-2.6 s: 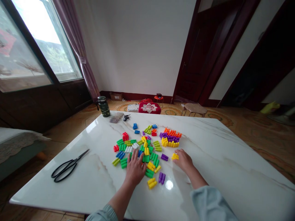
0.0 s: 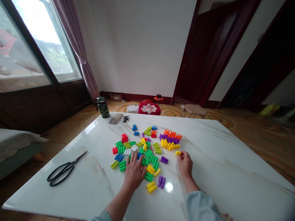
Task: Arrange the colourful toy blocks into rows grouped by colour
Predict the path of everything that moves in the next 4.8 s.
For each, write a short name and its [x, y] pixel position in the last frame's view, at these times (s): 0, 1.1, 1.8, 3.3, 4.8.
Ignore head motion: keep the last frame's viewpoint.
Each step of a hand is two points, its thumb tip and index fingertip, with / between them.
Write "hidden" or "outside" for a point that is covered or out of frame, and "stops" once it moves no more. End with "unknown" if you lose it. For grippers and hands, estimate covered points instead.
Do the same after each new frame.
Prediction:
narrow yellow toy block: [145, 147] [145, 147] [145, 147] [162, 146] [182, 148]
right hand: [178, 153]/[180, 151] [176, 150]/[175, 153] [176, 150]/[175, 152] [161, 146]/[159, 143] [183, 151]/[182, 145]

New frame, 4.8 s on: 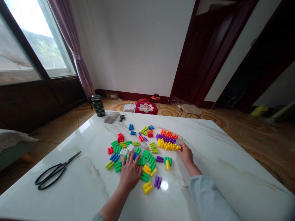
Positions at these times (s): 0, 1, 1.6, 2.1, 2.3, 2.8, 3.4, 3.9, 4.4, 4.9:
single yellow toy block: [168, 165] [170, 164] [155, 169] [167, 165] [176, 159] [166, 153] [165, 150] [163, 148] stops
green toy block: [168, 160] [166, 160] [151, 165] [138, 161] [136, 160] hidden hidden hidden hidden hidden
right hand: [180, 150]/[178, 145] [168, 163]/[167, 157] [154, 167]/[154, 161] [167, 166]/[166, 161] [178, 162]/[175, 155] [170, 154]/[173, 153] [167, 153]/[166, 149] [164, 153]/[161, 152] [171, 167]/[168, 158] [171, 166]/[167, 157]

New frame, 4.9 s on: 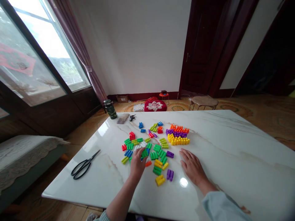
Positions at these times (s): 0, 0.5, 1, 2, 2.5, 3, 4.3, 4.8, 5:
green toy block: [144, 154] [166, 146] [174, 146] stops
green toy block: hidden hidden hidden hidden hidden [163, 161] [167, 152] [183, 143] [183, 143]
left hand: [146, 156]/[146, 148] [168, 147]/[167, 145] [171, 147]/[172, 144] [152, 162]/[156, 156] [151, 160]/[160, 156] [156, 153]/[159, 152] [172, 153]/[167, 154] [180, 144]/[181, 143] [181, 143]/[181, 142]

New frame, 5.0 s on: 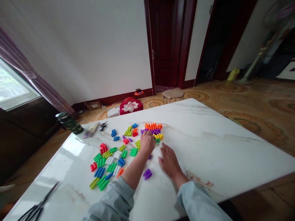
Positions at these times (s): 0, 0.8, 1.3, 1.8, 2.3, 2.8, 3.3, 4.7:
green toy block: hidden [133, 153] [133, 153] [134, 154] [132, 154] [129, 151] [147, 152] [157, 155]
purple toy block: [147, 174] [147, 174] [147, 174] [147, 174] [147, 174] [147, 174] [147, 174] [136, 162]
left hand: [156, 141]/[155, 140] [126, 152]/[128, 149] [129, 160]/[134, 148] [134, 157]/[136, 149] [133, 157]/[134, 150] [130, 153]/[131, 151] [147, 153]/[147, 153] [140, 166]/[142, 164]

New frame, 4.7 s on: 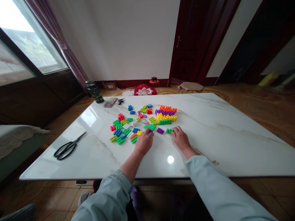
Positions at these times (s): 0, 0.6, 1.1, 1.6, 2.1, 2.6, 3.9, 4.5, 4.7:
green toy block: [170, 131] [177, 129] [177, 121] stops
green toy block cluster: [152, 127] [152, 127] [152, 127] [152, 127] [151, 127] hidden [168, 125] [160, 131] [155, 135]
purple toy block: [160, 131] [160, 131] [160, 131] [160, 131] [153, 134] [155, 133] stops
purple toy block: [149, 132] [149, 132] [150, 132] [150, 132] hidden hidden [155, 152] hidden hidden
left hand: [153, 135]/[154, 135] [152, 135]/[154, 136] [152, 135]/[154, 135] [152, 136]/[154, 136] [150, 133]/[150, 126] [151, 129]/[153, 123] [161, 154]/[160, 151] [152, 139]/[153, 129] [152, 138]/[154, 130]
right hand: [172, 131]/[171, 131] [180, 129]/[178, 127] [180, 121]/[179, 119] [171, 128]/[171, 129] [157, 134]/[156, 132] [157, 134]/[156, 131] [162, 132]/[164, 127] [159, 133]/[159, 129] [157, 136]/[153, 133]

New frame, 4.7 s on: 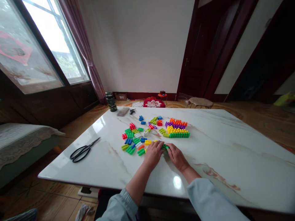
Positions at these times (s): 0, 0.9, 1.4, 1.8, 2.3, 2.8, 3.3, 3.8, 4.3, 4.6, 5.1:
purple toy block: [164, 144] [157, 141] stops
blue toy block: [159, 118] [159, 118] [159, 118] [159, 118] [159, 118] [159, 118] [159, 118] [159, 118] [160, 119] [160, 126] [160, 126]
lime green toy block: [154, 120] [154, 120] [154, 120] [154, 120] [154, 120] [154, 120] [154, 120] [154, 120] [154, 125] [155, 128] [152, 133]
left hand: [163, 151]/[164, 142] [161, 149]/[162, 143] [135, 152]/[133, 141] [142, 149]/[143, 141] [136, 135]/[132, 126] [134, 135]/[133, 130] [140, 130]/[142, 126] [157, 124]/[157, 121] [162, 121]/[161, 118] [161, 121]/[158, 123] [147, 119]/[145, 117]

